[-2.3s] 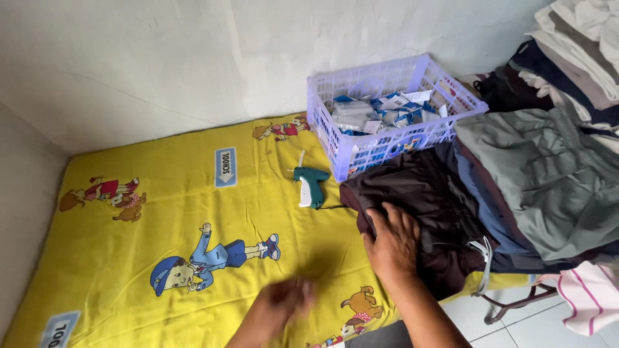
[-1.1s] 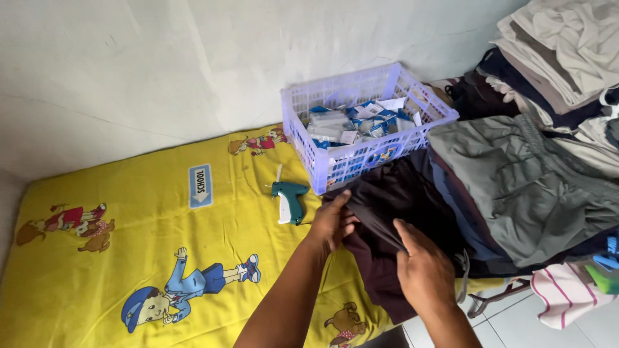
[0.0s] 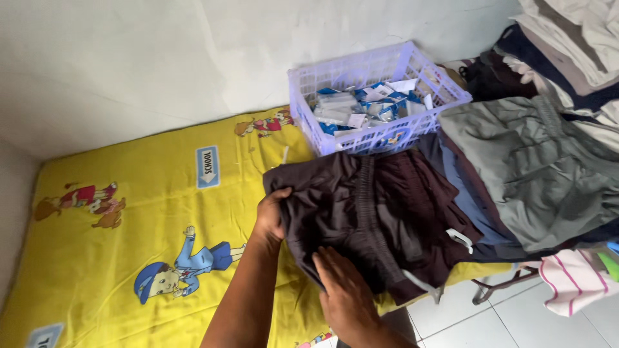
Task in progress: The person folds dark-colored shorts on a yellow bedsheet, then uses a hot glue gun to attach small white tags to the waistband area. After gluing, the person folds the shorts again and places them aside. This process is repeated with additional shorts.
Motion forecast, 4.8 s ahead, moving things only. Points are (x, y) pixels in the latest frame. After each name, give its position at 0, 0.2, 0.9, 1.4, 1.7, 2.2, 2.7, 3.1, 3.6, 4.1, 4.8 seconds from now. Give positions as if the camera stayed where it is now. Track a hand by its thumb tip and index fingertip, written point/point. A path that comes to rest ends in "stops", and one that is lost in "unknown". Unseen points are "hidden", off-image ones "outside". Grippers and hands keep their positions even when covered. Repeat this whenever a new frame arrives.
dark brown drawstring shorts: (340, 222) (316, 226) (206, 262) (204, 250) (200, 242) (180, 173) (219, 230) (225, 230) (223, 225) stops
left hand: (292, 191)/(297, 189) (266, 199)/(279, 196) (156, 232)/(159, 229) (149, 280)/(144, 280) (129, 262)/(127, 261) (117, 186)/(119, 175) (159, 290)/(134, 273) (215, 216)/(211, 199) (215, 216)/(193, 201) (225, 224)/(207, 203) (225, 226)/(197, 204)
right hand: (325, 290)/(315, 254) (300, 301)/(288, 264) (241, 260)/(263, 221) (251, 209)/(241, 185) (214, 305)/(219, 249) (255, 163)/(234, 146) (290, 240)/(260, 233) (268, 212)/(256, 197) (284, 189)/(303, 163) (226, 210)/(222, 189) (232, 215)/(242, 186)

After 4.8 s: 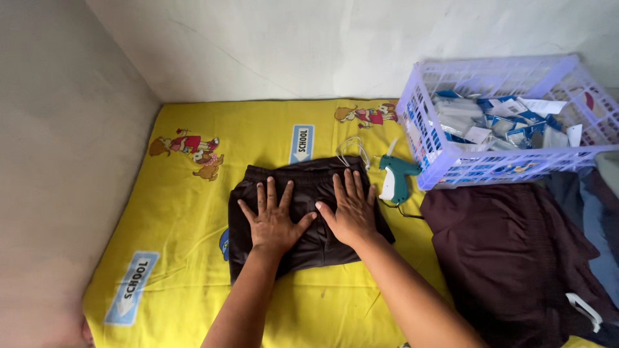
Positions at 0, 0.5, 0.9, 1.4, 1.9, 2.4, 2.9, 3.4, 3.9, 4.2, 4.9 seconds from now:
white paper tag: hidden hidden hidden hidden hidden hidden hidden hidden (450, 108) (353, 181) (337, 199)
left hand: (314, 212)/(290, 182) (316, 214)/(291, 182) (315, 215)/(290, 183) (317, 215)/(291, 184) (316, 213)/(290, 184) (313, 215)/(288, 182) (312, 214)/(287, 181) (312, 215)/(287, 182) (311, 215)/(293, 183) (314, 220)/(313, 217) (308, 228)/(317, 211)
right hand: (319, 202)/(335, 174) (319, 205)/(338, 175) (417, 159)/(428, 142) (452, 145)/(455, 147) (442, 160)/(444, 157) (436, 161)/(435, 163) (438, 158)/(442, 160) (440, 160)/(443, 164) (461, 113)/(460, 111) (362, 181)/(359, 172) (346, 208)/(341, 192)

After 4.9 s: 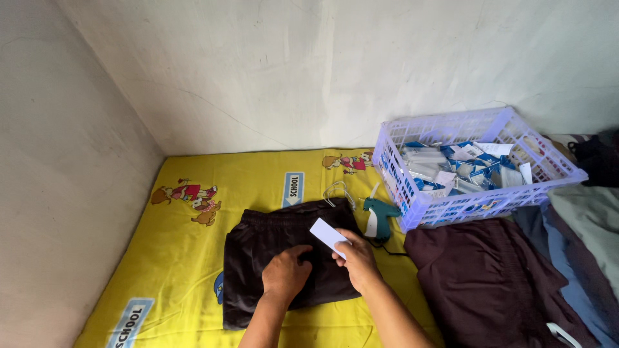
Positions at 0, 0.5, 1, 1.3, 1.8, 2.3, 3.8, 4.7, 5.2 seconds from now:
teal and white tagging gun: (379, 215) (379, 215) (379, 215) (379, 215) (379, 215) (379, 215) (379, 215) (369, 215) (339, 252)
white paper tag: (329, 237) (336, 238) (356, 249) (347, 259) (346, 259) (346, 259) (325, 271) (321, 271) (312, 275)
left hand: (303, 264)/(311, 248) (318, 254)/(316, 254) (322, 258)/(312, 247) (319, 252)/(306, 243) (317, 258)/(306, 242) (309, 248)/(300, 242) (310, 254)/(299, 238) (308, 255)/(297, 238) (308, 255)/(294, 236)
right hand: (337, 245)/(332, 231) (348, 234)/(350, 234) (350, 238)/(349, 235) (343, 242)/(339, 239) (343, 242)/(339, 241) (342, 242)/(338, 241) (332, 242)/(337, 235) (366, 235)/(375, 222) (336, 275)/(347, 274)

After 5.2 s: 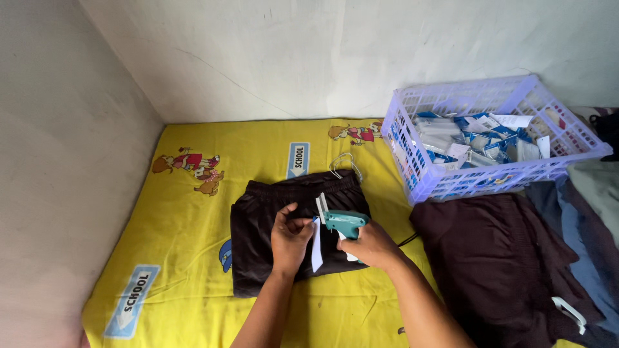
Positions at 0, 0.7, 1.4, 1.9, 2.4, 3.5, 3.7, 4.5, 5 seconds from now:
teal and white tagging gun: (344, 223) (341, 229) (336, 233) (335, 243) stops
left hand: (313, 226)/(298, 206) (313, 227)/(297, 206) (311, 224)/(291, 203) (315, 229)/(287, 201) (312, 229)/(283, 201) (312, 226)/(272, 199) (312, 226)/(275, 200) (313, 230)/(286, 204) (314, 230)/(282, 204)
right hand: (341, 246)/(351, 245) (335, 249)/(346, 245) (346, 240)/(332, 221) (349, 246)/(335, 230) stops

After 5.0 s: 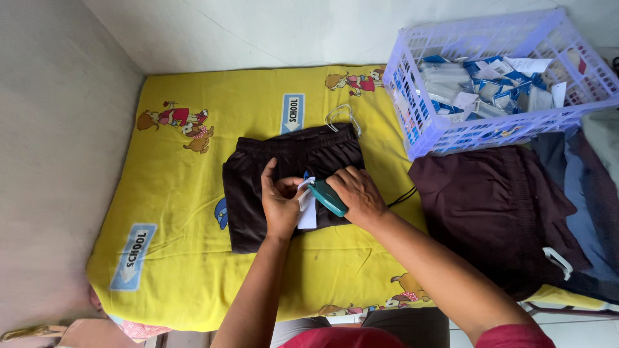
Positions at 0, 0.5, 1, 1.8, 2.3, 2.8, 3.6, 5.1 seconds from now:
left hand: (309, 186)/(275, 160) (307, 185)/(275, 159) (306, 185)/(279, 163) (301, 181)/(285, 165) (297, 181)/(282, 164) (298, 182)/(283, 166) (307, 184)/(291, 169) (304, 178)/(306, 173)
right hand: (339, 198)/(331, 186) (341, 197)/(328, 183) (337, 194)/(326, 182) (324, 195)/(327, 182) (325, 196)/(328, 184) (326, 194)/(327, 183) (325, 194)/(328, 182) (322, 189)/(327, 179)

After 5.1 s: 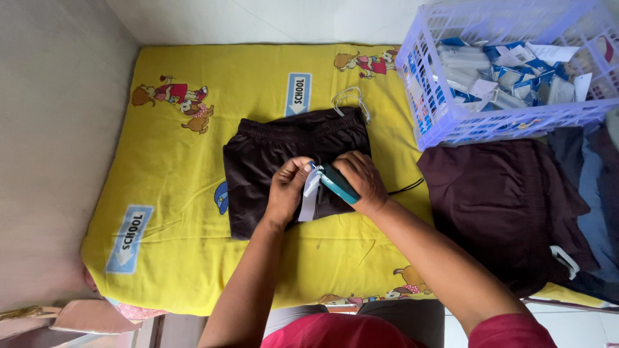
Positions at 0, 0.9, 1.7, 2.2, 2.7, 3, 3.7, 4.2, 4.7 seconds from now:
teal and white tagging gun: (339, 183) (339, 185) (383, 181) (373, 183) (360, 167) stops
white paper tag: (309, 196) (302, 190) (358, 164) (344, 174) (331, 170) stops
left hand: (309, 165)/(311, 160) (310, 171)/(301, 154) (311, 162)/(302, 147) (315, 169)/(299, 144) (302, 161)/(279, 137) (304, 168)/(283, 147) (292, 167)/(286, 141) (295, 163)/(290, 145) (310, 178)/(290, 157)
right hand: (328, 178)/(334, 168) (338, 180)/(337, 170) (365, 166)/(371, 164) (351, 172)/(352, 168) (332, 180)/(340, 170) stops

